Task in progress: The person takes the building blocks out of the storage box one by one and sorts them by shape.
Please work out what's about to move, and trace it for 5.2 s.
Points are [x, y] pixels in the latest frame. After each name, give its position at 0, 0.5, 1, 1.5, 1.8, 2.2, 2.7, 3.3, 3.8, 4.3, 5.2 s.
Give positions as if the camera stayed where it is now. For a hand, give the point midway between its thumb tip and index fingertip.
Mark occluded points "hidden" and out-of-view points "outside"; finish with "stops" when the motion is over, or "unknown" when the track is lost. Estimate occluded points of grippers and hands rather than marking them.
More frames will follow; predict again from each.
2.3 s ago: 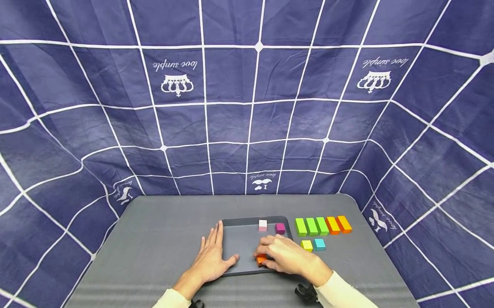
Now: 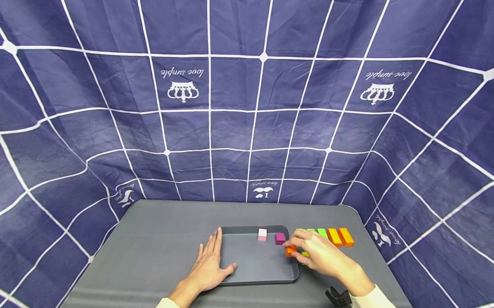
orange cube: [290, 251] [297, 250] [312, 247] [328, 246] [333, 248] [334, 254] stops
right hand: [287, 256] [294, 254] [310, 250] [327, 248] [332, 251] [333, 257] [331, 259] [330, 258] [326, 252] [304, 245] [266, 241]

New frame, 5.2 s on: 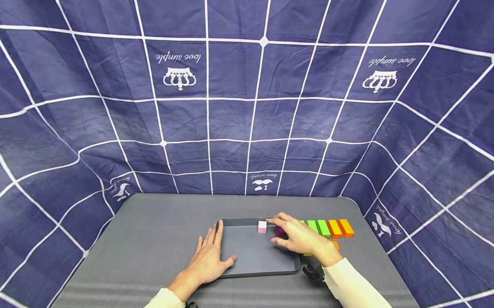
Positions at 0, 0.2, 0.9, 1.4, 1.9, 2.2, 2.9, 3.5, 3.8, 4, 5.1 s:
light pink cube: [262, 227] [262, 227] [262, 229] [261, 238] [261, 239] [261, 240] [264, 238] [269, 237] [275, 236] [281, 236] [320, 234]
right hand: [267, 233] [263, 233] [258, 235] [257, 241] [258, 243] [258, 243] [260, 242] [264, 239] [272, 240] [277, 240] [317, 238]

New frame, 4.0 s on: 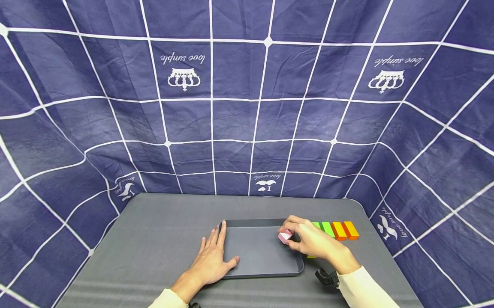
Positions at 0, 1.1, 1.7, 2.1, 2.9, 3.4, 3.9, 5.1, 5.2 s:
light pink cube: [284, 237] [324, 236] [340, 238] [350, 242] [349, 247] [349, 248] hidden [349, 247] [349, 247]
right hand: [281, 241] [321, 240] [338, 242] [347, 245] [346, 253] [347, 250] [328, 239] [281, 238] [281, 238]

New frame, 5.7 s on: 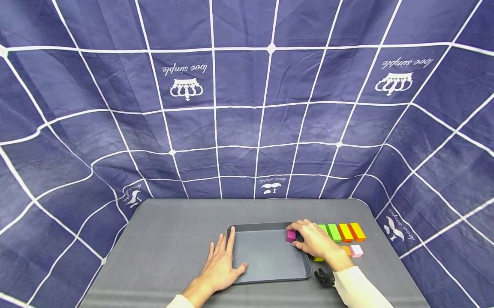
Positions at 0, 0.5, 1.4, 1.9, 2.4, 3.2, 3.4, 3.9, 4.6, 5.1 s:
purple cube: [291, 235] [292, 238] [292, 238] [298, 236] [310, 236] [336, 236] [344, 236] [358, 240] [370, 247] [368, 250]
right hand: [289, 240] [290, 242] [290, 242] [295, 239] [309, 239] [334, 239] [343, 240] [359, 246] [371, 252] [368, 256]

